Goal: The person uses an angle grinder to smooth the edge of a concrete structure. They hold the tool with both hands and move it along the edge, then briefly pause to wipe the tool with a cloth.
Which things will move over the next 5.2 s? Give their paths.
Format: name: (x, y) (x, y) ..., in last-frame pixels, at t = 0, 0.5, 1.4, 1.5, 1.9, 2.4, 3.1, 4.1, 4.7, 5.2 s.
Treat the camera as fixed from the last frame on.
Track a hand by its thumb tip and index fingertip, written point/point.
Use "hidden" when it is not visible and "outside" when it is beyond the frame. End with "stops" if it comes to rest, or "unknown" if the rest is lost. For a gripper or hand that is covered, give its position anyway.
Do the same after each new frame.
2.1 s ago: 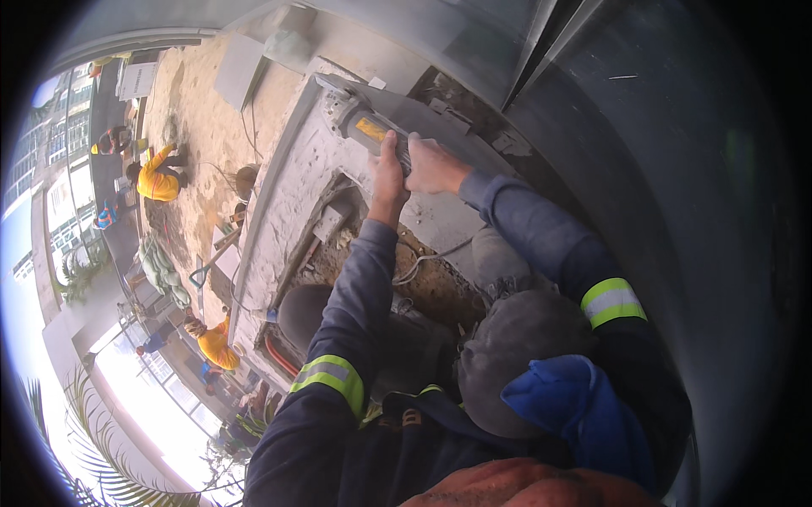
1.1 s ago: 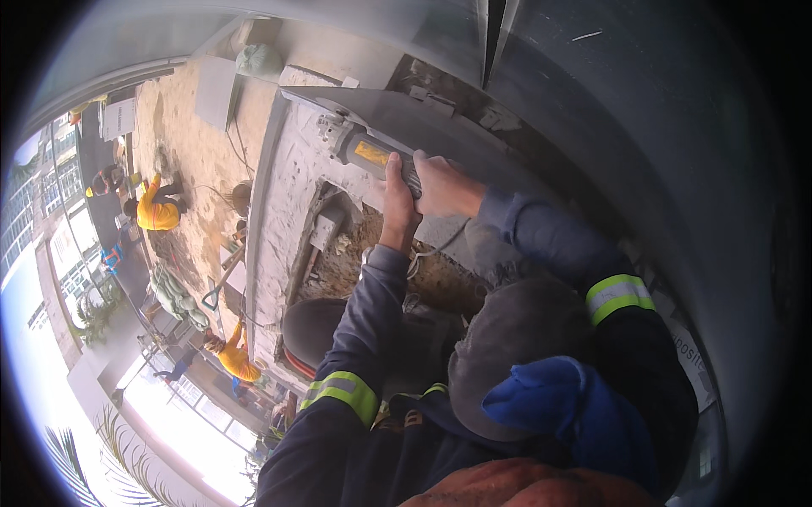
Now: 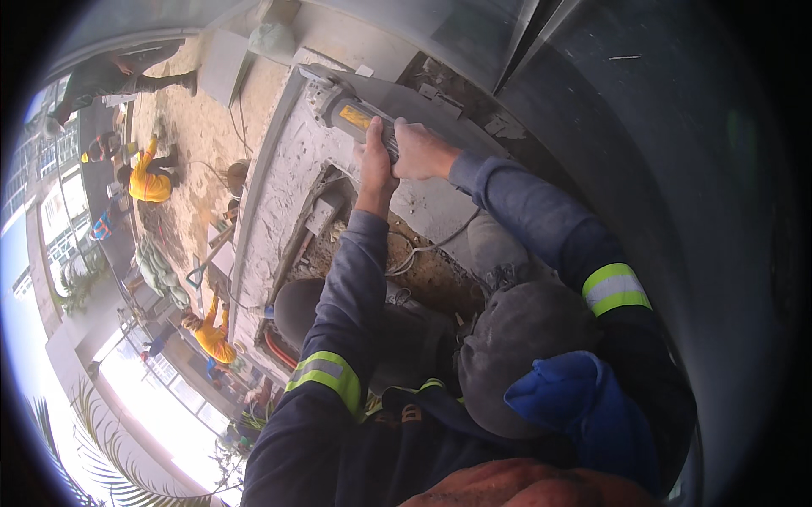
gray angle grinder with yellow label: (355, 119) (386, 138) (357, 118) (355, 118) (356, 119) (388, 136) (371, 125) (362, 122) (383, 133) (366, 121)
left hand: (373, 120)/(380, 118) (411, 144)/(411, 138) (377, 120)/(382, 117) (379, 120)/(379, 115) (375, 119)/(384, 116) (414, 143)/(412, 138) (395, 129)/(393, 125) (383, 124)/(389, 122) (407, 137)/(404, 131) (388, 124)/(386, 120)
right hand: (402, 164)/(405, 140) (435, 189)/(437, 161) (404, 165)/(408, 138) (403, 165)/(406, 138) (403, 164)/(407, 139) (433, 191)/(439, 161) (417, 174)/(422, 147) (409, 170)/(412, 144) (428, 182)/(434, 155) (413, 171)/(418, 144)

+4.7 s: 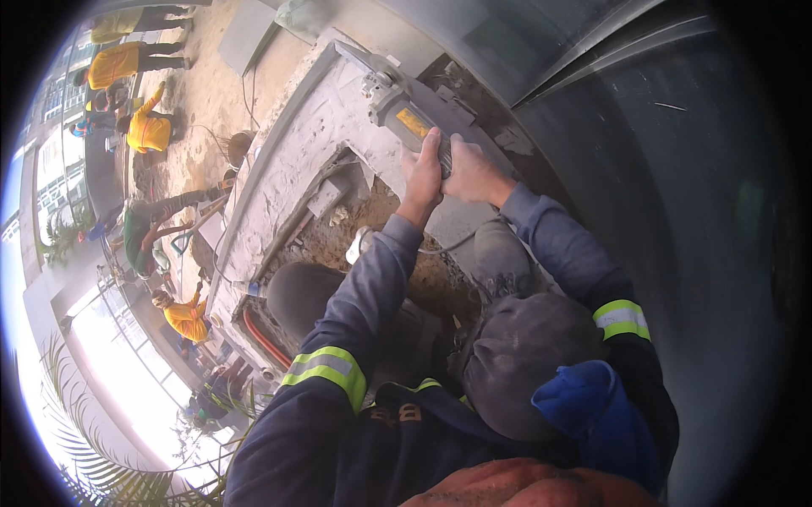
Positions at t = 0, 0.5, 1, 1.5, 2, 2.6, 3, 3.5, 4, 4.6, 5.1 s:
gray angle grinder with yellow label: (409, 124) (394, 110) (408, 125) (399, 122) (416, 138) (405, 125) (418, 132) (419, 132) (412, 121) (409, 114) (396, 102)
left hand: (433, 133)/(429, 127) (416, 117)/(413, 113) (431, 133)/(428, 129) (419, 129)/(430, 130) (437, 146)/(439, 145) (428, 133)/(426, 129) (439, 140)/(435, 135) (441, 141)/(439, 137) (439, 129)/(429, 125) (435, 121)/(424, 119) (420, 107)/(415, 105)
right hand: (446, 181)/(455, 156) (432, 167)/(441, 142) (444, 182)/(451, 158) (436, 180)/(446, 154) (450, 195)/(460, 169) (441, 183)/(451, 156) (449, 190)/(462, 163) (451, 190)/(462, 163) (442, 182)/(457, 151) (436, 175)/(450, 142) (424, 161)/(437, 131)

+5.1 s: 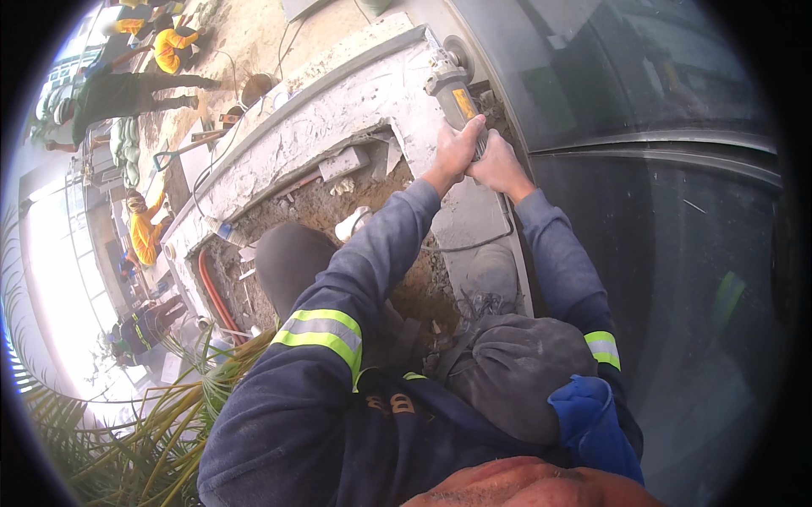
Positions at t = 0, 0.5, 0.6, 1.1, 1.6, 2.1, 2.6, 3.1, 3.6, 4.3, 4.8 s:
gray angle grinder with yellow label: (458, 104) (452, 94) (452, 92) (449, 84) (433, 73) (433, 72) (439, 75) (438, 74) (451, 89) (515, 112) (491, 116)
left hand: (479, 118)/(471, 114) (474, 105)/(465, 102) (474, 103)/(465, 100) (469, 95)/(459, 92) (449, 82)/(451, 85) (450, 85)/(453, 88) (456, 85)/(459, 88) (455, 84)/(458, 87) (468, 102)/(464, 100) (533, 143)/(512, 127) (512, 137)/(496, 121)
right hand: (461, 166)/(481, 145) (456, 154)/(477, 134) (455, 152)/(475, 132) (453, 143)/(477, 122) (447, 131)/(460, 113) (445, 134)/(460, 114) (448, 133)/(466, 113) (447, 133)/(466, 113) (455, 148)/(475, 131) (503, 191)/(523, 161) (483, 189)/(507, 162)

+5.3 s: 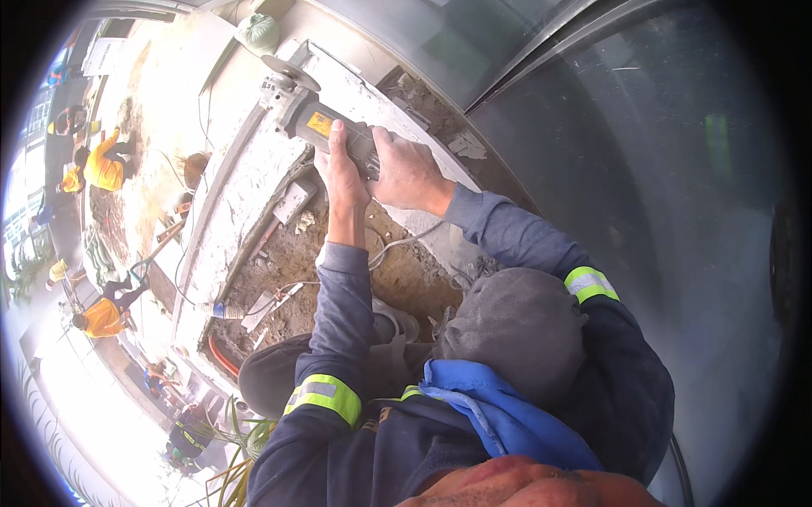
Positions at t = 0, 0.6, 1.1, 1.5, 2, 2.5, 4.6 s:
gray angle grinder with yellow label: (325, 128) (328, 133) (213, 139) (191, 220) (173, 305) (181, 374) (218, 355)
left hand: (333, 123)/(338, 117) (334, 123)/(337, 122) (205, 112)/(216, 116) (173, 210)/(190, 199) (151, 304)/(168, 283) (162, 375)/(176, 353) (214, 372)/(209, 341)
right hand: (372, 177)/(379, 142) (380, 184)/(387, 148) (388, 127)/(393, 99) (420, 128)/(435, 107) (414, 116)/(434, 109) outside (126, 422)/(117, 408)

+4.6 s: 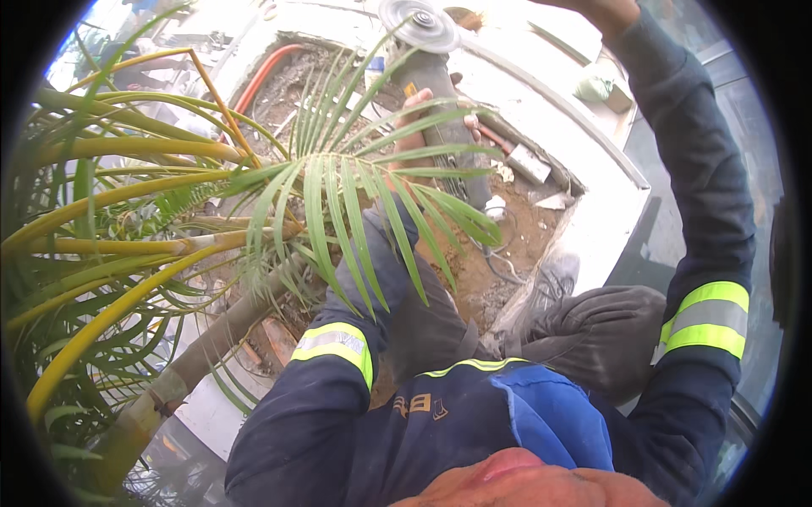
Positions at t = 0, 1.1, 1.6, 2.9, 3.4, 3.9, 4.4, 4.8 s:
gray angle grinder with yellow label: (438, 108) (425, 135) (461, 138) (453, 139) (452, 142) (448, 170) (455, 150) (454, 160)
left hand: (408, 96)/(452, 97) (406, 131)/(439, 113) (414, 102)/(454, 102) (363, 117)/(432, 92) (360, 104)/(434, 89) (366, 131)/(432, 117) (370, 120)/(425, 109) (366, 120)/(429, 112)
right hand: outside (509, 11)/(472, 3) (366, 47)/(314, 41) (492, 194)/(485, 185) (491, 202)/(486, 192) (444, 95)/(397, 56) (209, 33)/(193, 4) unknown

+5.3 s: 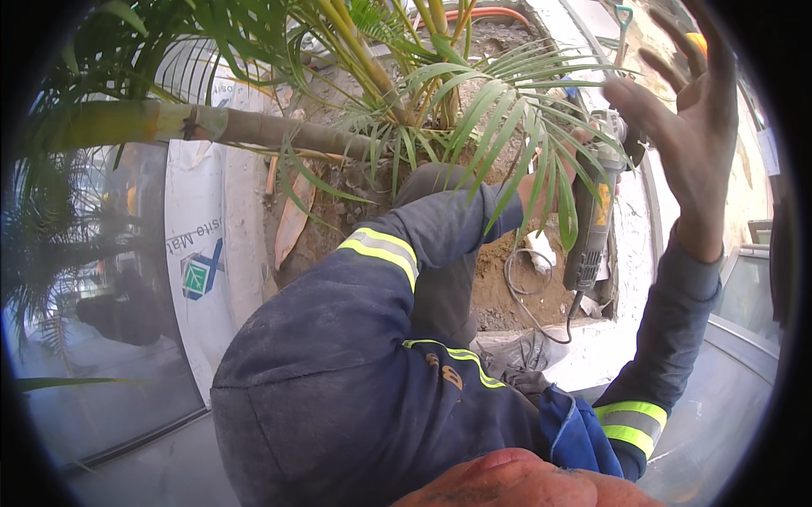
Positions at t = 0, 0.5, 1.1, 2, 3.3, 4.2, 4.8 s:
gray angle grinder with yellow label: (596, 200) (597, 192) (569, 196) (566, 210) (564, 216) (579, 206) (572, 194)
left hand: (567, 121)/(602, 158) (568, 119)/(602, 156) (548, 116)/(584, 153) (556, 128)/(587, 161) (561, 135)/(567, 153) (569, 135)/(597, 168) (549, 117)/(581, 152)
right hand: (657, 55)/outside (664, 95)/(685, 80) (660, 87)/(645, 77) (599, 76)/(576, 39) (555, 45)/(544, 26) (624, 85)/(621, 53) unknown

